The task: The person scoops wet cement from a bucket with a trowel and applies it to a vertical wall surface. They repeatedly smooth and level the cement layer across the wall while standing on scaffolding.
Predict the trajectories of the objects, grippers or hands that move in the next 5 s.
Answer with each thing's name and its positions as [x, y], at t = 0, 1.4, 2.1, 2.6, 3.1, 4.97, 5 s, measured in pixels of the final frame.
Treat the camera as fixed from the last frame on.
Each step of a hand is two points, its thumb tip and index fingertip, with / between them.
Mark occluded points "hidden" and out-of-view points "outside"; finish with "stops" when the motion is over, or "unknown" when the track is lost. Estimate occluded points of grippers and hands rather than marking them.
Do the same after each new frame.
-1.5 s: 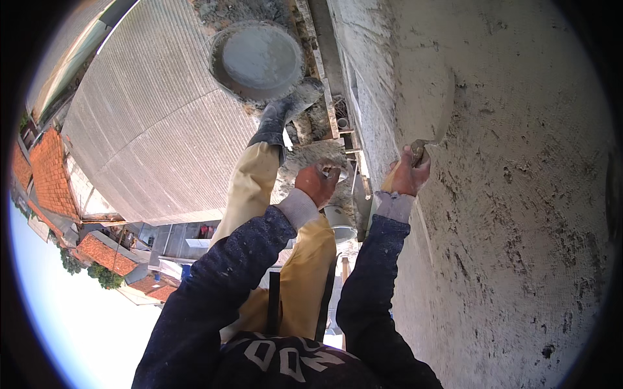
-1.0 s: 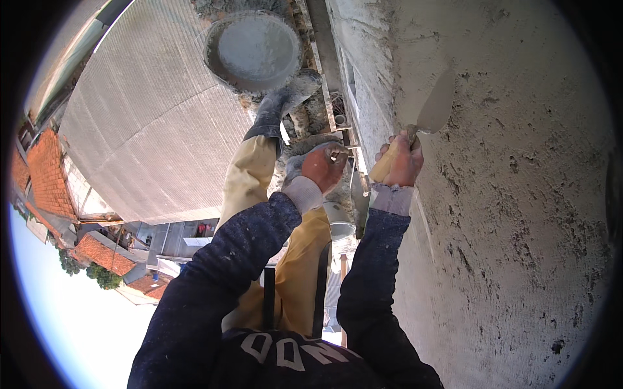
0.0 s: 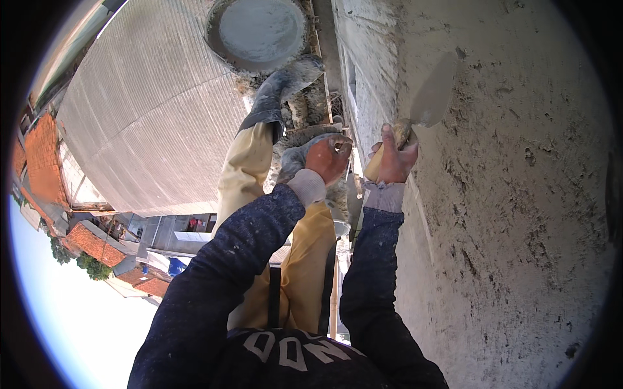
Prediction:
pointed steel trowel with wooden handle: [427, 105] [321, 78] [281, 86] [457, 110] [435, 97] [421, 144] [421, 143]
left hand: [350, 147]/[348, 143] [361, 170]/[357, 163] [356, 181]/[350, 170] [359, 171]/[353, 164] [360, 171]/[352, 163] [345, 147]/[344, 137] [342, 147]/[344, 136]
right hand: [388, 128]/[396, 129] [343, 109]/[355, 91] [306, 119]/[322, 95] [454, 145]/[446, 141] [414, 128]/[439, 129] [395, 175]/[416, 169] [393, 176]/[414, 169]

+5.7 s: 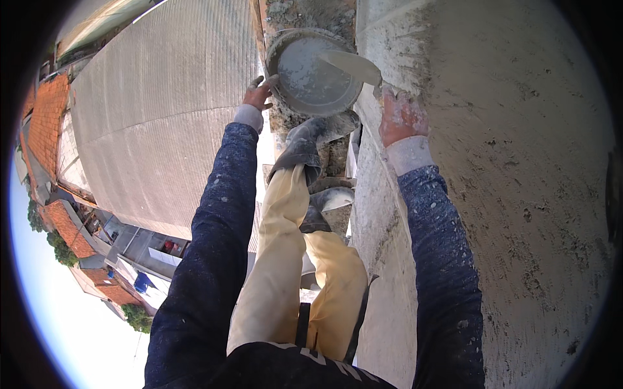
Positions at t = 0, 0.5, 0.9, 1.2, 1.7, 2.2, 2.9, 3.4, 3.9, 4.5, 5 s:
pointed steel trowel with wooden handle: [362, 71] [328, 97] [355, 85] [336, 96] [331, 92] [476, 45] [335, 93] hidden [355, 90] [577, 80] [344, 91]
dark cement bucket with wire handle: [313, 74] [323, 78] [332, 79] [326, 80] [315, 76] [316, 77] [331, 78] [322, 80] [336, 82] [328, 80] [336, 80]
left hand: [274, 79]/[265, 80] [285, 92]/[285, 83] [302, 93]/[295, 78] [296, 96]/[287, 82] [278, 90]/[280, 84] [280, 91]/[285, 89] [301, 97]/[298, 91] [287, 94]/[288, 90] [304, 99]/[295, 93] [297, 97]/[294, 93] [305, 97]/[301, 89]
right hand: [389, 113]/[391, 91] [350, 130]/[354, 111] [362, 116]/[372, 99] [350, 134]/[361, 122] [357, 133]/[367, 115] [473, 81]/[482, 85] [352, 132]/[361, 116] [572, 147]/[568, 140] [369, 126]/[377, 108] [557, 115]/[556, 110] [358, 128]/[368, 112]

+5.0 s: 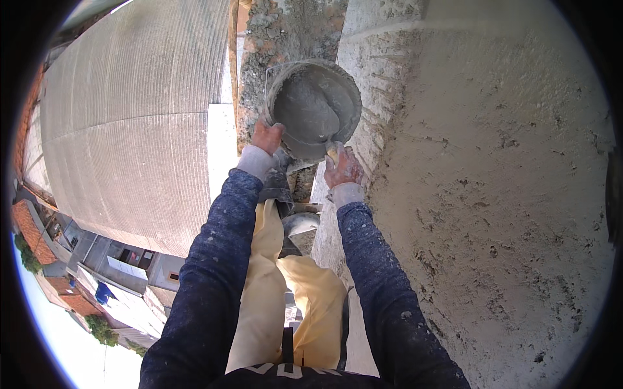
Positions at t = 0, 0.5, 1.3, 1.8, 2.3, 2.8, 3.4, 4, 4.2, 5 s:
pointed steel trowel with wooden handle: [320, 121] [348, 98] [372, 116] [311, 145] [477, 202] [314, 172] [464, 249] [453, 223] [572, 301] [499, 199]
dark cement bucket with wire handle: [314, 110] [290, 108] [304, 109] [291, 116] [271, 130] [302, 151] [316, 180] [329, 185] [315, 188] [324, 163]
left hand: [279, 125]/[275, 114] [254, 120]/[255, 114] [272, 132]/[274, 126] [259, 136]/[256, 130] [242, 162]/[239, 154] [264, 178]/[260, 167] [273, 217]/[270, 196] [281, 224]/[274, 203] [270, 228]/[263, 201] [271, 208]/[263, 191]
right hand: [331, 161]/[343, 144] [368, 150]/[378, 134] [385, 164]/[399, 147] [338, 190]/[345, 171] [454, 251]/[468, 236] [335, 224]/[346, 203] [444, 309]/[465, 289] [483, 288]/[482, 252] [531, 349]/[543, 322] [525, 279]/[517, 244]

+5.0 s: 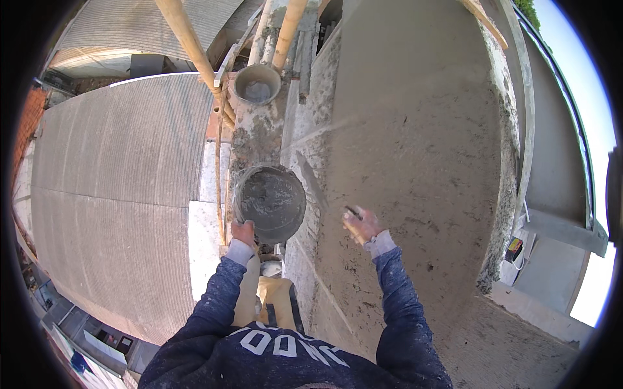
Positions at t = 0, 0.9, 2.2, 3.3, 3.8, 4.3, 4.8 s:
pointed steel trowel with wooden handle: [315, 189] [296, 225] [455, 203] [462, 163] [483, 143] [397, 142] [348, 234]
dark cement bucket with wire handle: [270, 204] [279, 212] [277, 204] [268, 198] [255, 209] [256, 209] [274, 211]
left hand: [250, 222]/[246, 219] [253, 228]/[251, 222] [252, 221]/[250, 211] [244, 217]/[243, 206] [229, 226]/[228, 217] [229, 226]/[229, 213] [247, 224]/[245, 216]
right hand: [349, 213]/[350, 208] [317, 263]/[325, 248] [442, 246]/[442, 234] [461, 203]/[460, 197] [474, 184]/[485, 178] [442, 178]/[430, 171] [354, 283]/[367, 265]

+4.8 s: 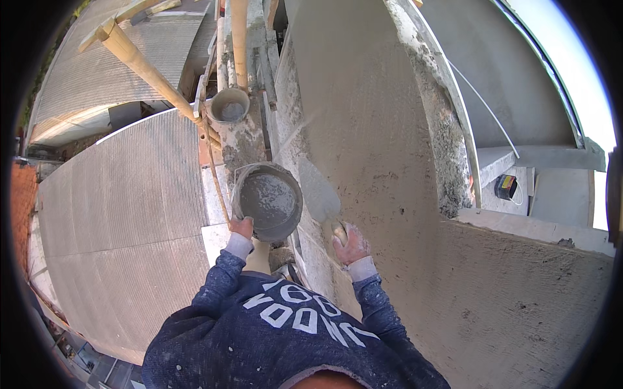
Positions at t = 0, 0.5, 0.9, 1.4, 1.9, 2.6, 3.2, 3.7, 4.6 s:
pointed steel trowel with wooden handle: [322, 199] [319, 242] [339, 270] [317, 280] [389, 224] [294, 268] [389, 256] [292, 266] [305, 255]
dark cement bucket with wire handle: [267, 201] [309, 238] [319, 261] [303, 270] [260, 264] [284, 265] [269, 261] [283, 267] [276, 260]
left hand: [248, 217]/[245, 212] [287, 248]/[285, 240] [298, 272]/[294, 262] [284, 284]/[282, 280] [249, 283]/[242, 272] [270, 283]/[267, 279] [257, 281]/[250, 272] [270, 282]/[262, 273] [265, 278]/[259, 270]
right hand: [338, 238]/[346, 221] [330, 278]/[334, 263] [342, 295]/[349, 281] [332, 307]/[342, 293] [384, 257]/[390, 245] [315, 295]/[319, 281] [384, 290]/[394, 276] [312, 289]/[318, 276] [325, 278]/[329, 264]

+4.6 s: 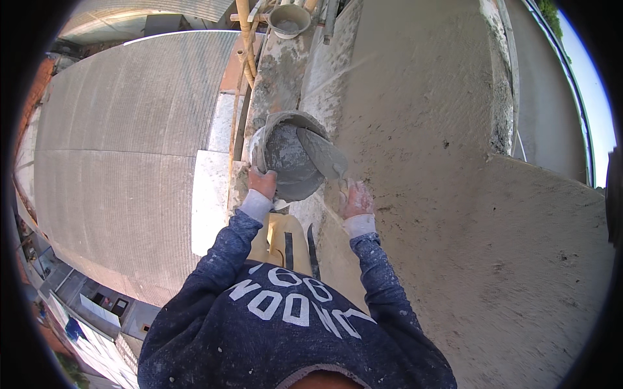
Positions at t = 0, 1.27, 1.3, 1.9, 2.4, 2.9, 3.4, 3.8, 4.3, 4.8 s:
pointed steel trowel with wooden handle: [328, 159] [309, 185] [308, 188] [392, 167] [302, 180] [326, 198] [351, 211] [324, 204] [440, 248] [445, 191]
dark cement bucket with wire handle: [291, 156] [302, 171] [299, 170] [281, 157] [298, 171] [286, 169] [296, 179] [307, 179] [267, 169] [221, 176]
left hand: [270, 172]/[266, 163] [281, 187]/[271, 170] [279, 187]/[269, 171] [263, 172]/[252, 156] [275, 181]/[272, 165] [264, 181]/[263, 169] [270, 187]/[270, 172] [278, 187]/[278, 171] [245, 185]/[242, 180] [201, 198]/[202, 195]
right hand: [340, 194]/[350, 180] [320, 219]/[329, 208] [321, 222]/[330, 212] [391, 206]/[401, 195] [306, 213]/[317, 205] [347, 231]/[347, 221] [354, 251]/[366, 239] [336, 247]/[341, 231] [419, 283]/[434, 275] [431, 225]/[444, 219]

